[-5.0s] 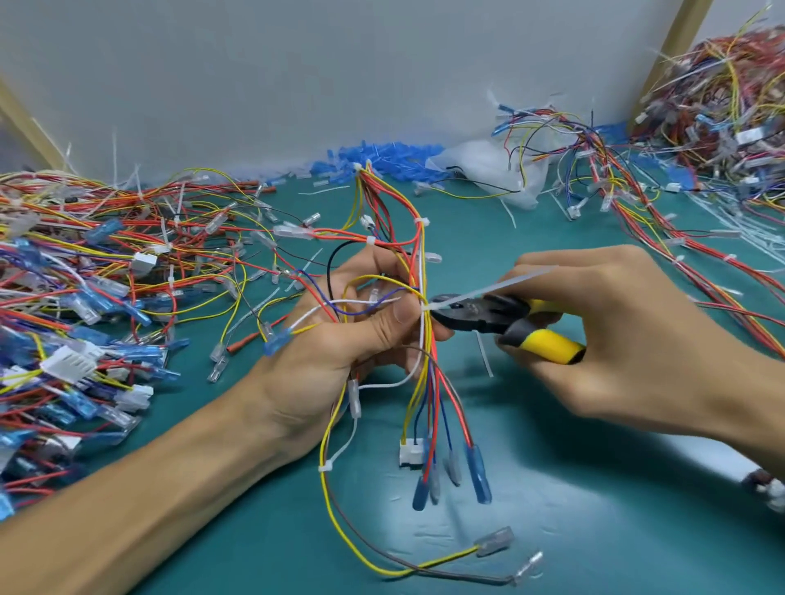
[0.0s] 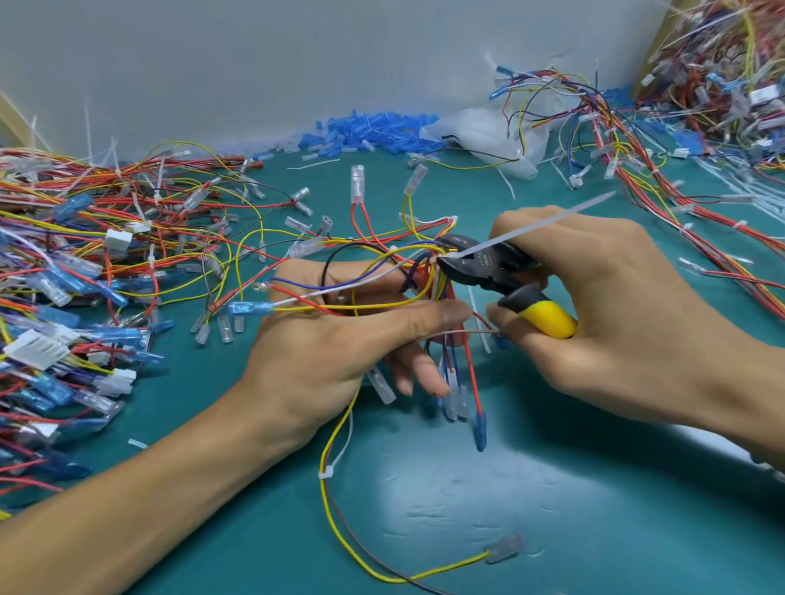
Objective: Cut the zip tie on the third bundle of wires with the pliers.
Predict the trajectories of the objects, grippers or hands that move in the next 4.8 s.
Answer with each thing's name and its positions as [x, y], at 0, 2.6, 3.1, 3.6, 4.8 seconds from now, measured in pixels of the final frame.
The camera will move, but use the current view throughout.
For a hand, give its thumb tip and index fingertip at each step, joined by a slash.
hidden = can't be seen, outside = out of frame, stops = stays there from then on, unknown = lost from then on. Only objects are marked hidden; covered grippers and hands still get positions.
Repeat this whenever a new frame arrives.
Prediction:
yellow and black cutting pliers: [521, 285] [521, 302] [520, 295] [526, 291] [526, 305]
multicolored wire bundle with connectors: hidden hidden hidden [404, 307] [388, 321]
right hand: [502, 314]/[502, 291] [511, 326]/[531, 324] [522, 333]/[537, 316] [529, 318]/[530, 312] [546, 355]/[557, 315]

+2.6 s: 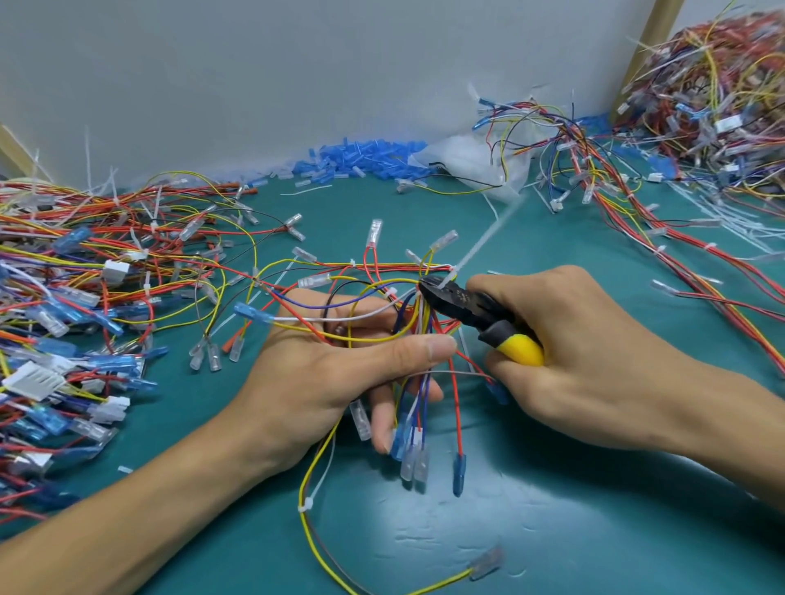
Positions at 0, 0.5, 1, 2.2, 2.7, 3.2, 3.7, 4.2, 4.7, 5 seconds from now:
yellow and black cutting pliers: [500, 326] [499, 320] [504, 317] [505, 329] [513, 323] [523, 316] [542, 287] [502, 364] [452, 417] [451, 416]
multicolored wire bundle with connectors: hidden hidden [387, 335] [373, 348] [386, 337] [384, 332] [341, 275] [326, 255] [354, 254] [357, 256]
right hand: [492, 349]/[510, 348] [502, 356]/[515, 340] [508, 341]/[507, 337] [524, 378]/[533, 339] unknown

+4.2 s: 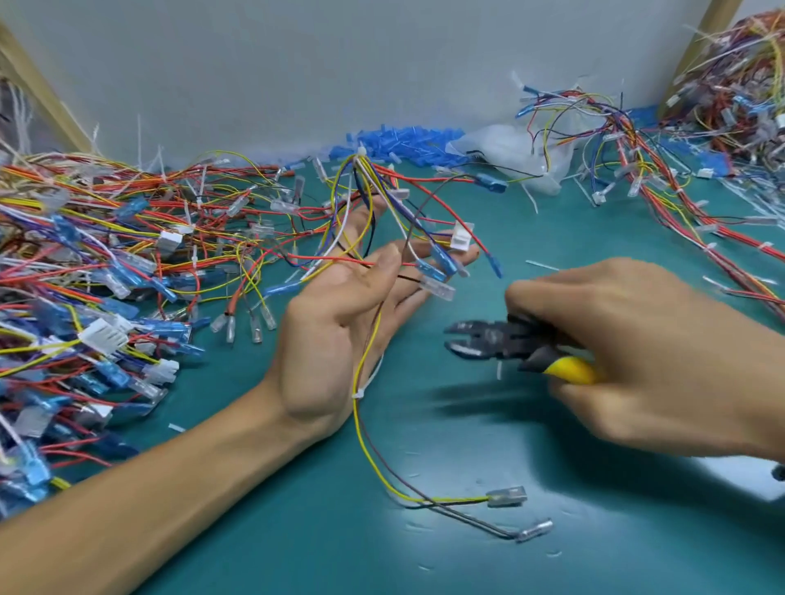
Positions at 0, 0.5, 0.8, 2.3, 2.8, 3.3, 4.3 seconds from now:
yellow and black cutting pliers: [546, 350] [492, 398] [490, 397] hidden hidden [602, 302] [574, 316]
multicolored wire bundle with connectors: [374, 233] [402, 233] [405, 235] hidden hidden [445, 260] [449, 258]
left hand: [399, 257]/[395, 201] [415, 240]/[434, 203] [420, 242]/[432, 207] unknown
right hand: [564, 377]/[563, 355] [529, 403]/[517, 378] [533, 390]/[510, 376] unknown

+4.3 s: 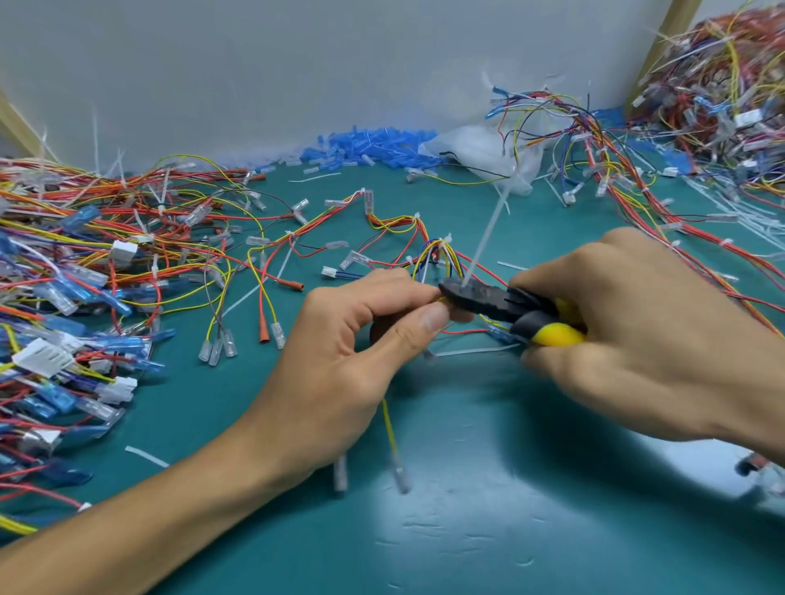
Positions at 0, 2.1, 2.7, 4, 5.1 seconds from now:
yellow and black cutting pliers: [542, 319] [520, 334] [550, 243] [535, 244] [521, 305]
left hand: [442, 306]/[469, 316] [416, 315]/[427, 343] [361, 256]/[382, 296] [380, 268]/[398, 307] [406, 289]/[402, 343]
right hand: [549, 352]/[574, 330] [516, 369]/[487, 339] [488, 234]/[512, 267] [458, 280]/[514, 242] [496, 337]/[513, 318]

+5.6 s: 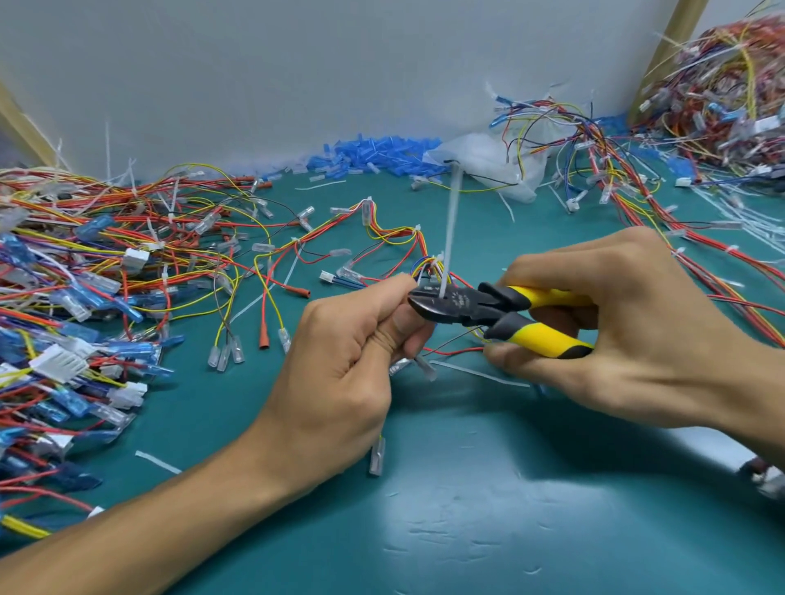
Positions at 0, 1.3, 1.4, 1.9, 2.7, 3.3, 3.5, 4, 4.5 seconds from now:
yellow and black cutting pliers: [525, 317] [521, 309] [521, 315] [513, 312] [501, 308] [509, 323] [510, 332] [507, 337] [505, 312]
left hand: [420, 292]/[406, 353] [419, 290]/[431, 330] [417, 289]/[439, 321] [411, 289]/[418, 342] [409, 288]/[414, 344] [410, 297]/[405, 358] [407, 296]/[405, 359] [407, 294]/[405, 355] [390, 279]/[408, 331]
right hand: [498, 342]/[528, 332] [519, 350]/[536, 330] [522, 351]/[558, 339] [528, 356]/[509, 323] [506, 337]/[488, 304] [523, 347]/[522, 335] [519, 358]/[541, 346] [511, 359]/[530, 358] [511, 354]/[522, 323]

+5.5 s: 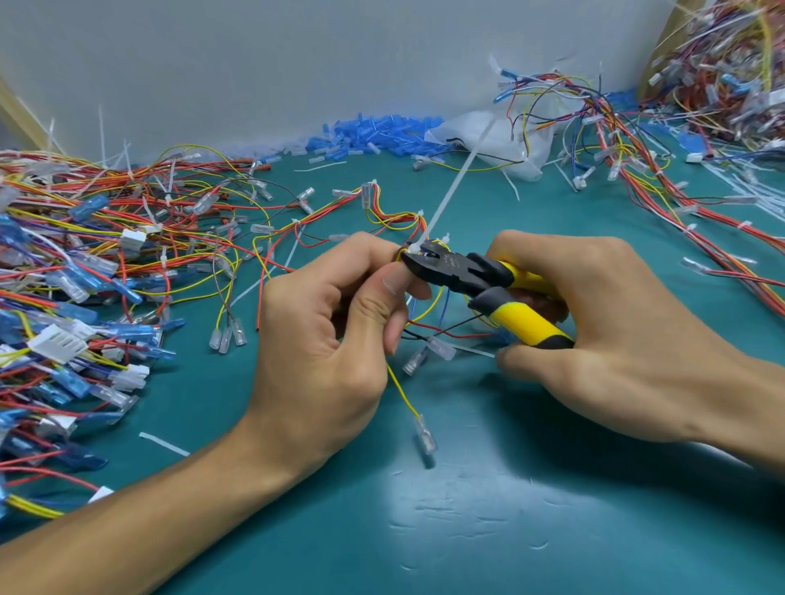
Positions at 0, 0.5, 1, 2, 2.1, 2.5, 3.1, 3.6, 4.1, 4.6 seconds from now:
yellow and black cutting pliers: [509, 294] [508, 292] [516, 306] [517, 291] [517, 292] [518, 305] [548, 212] [470, 219] outside [586, 287]
multicolored wire bundle with connectors: [411, 258] [415, 255] [418, 253] [414, 262] [418, 264] [427, 265] [449, 260] [445, 265] outside outside
left hand: [394, 257]/[421, 291] [406, 268]/[431, 300] [414, 274]/[441, 304] [397, 252]/[421, 285] [403, 257]/[428, 286] [412, 262]/[435, 291] [523, 423]/[520, 414] [517, 420]/[534, 377] [442, 294]/[474, 275] [436, 285]/[463, 286]
right hand: [501, 342]/[521, 305] [498, 338]/[524, 311] [505, 345]/[536, 331] [523, 345]/[533, 308] [524, 347]/[533, 314] [536, 367]/[548, 335] [497, 245]/[536, 246] [459, 261]/[492, 248] outside [539, 321]/[586, 279]

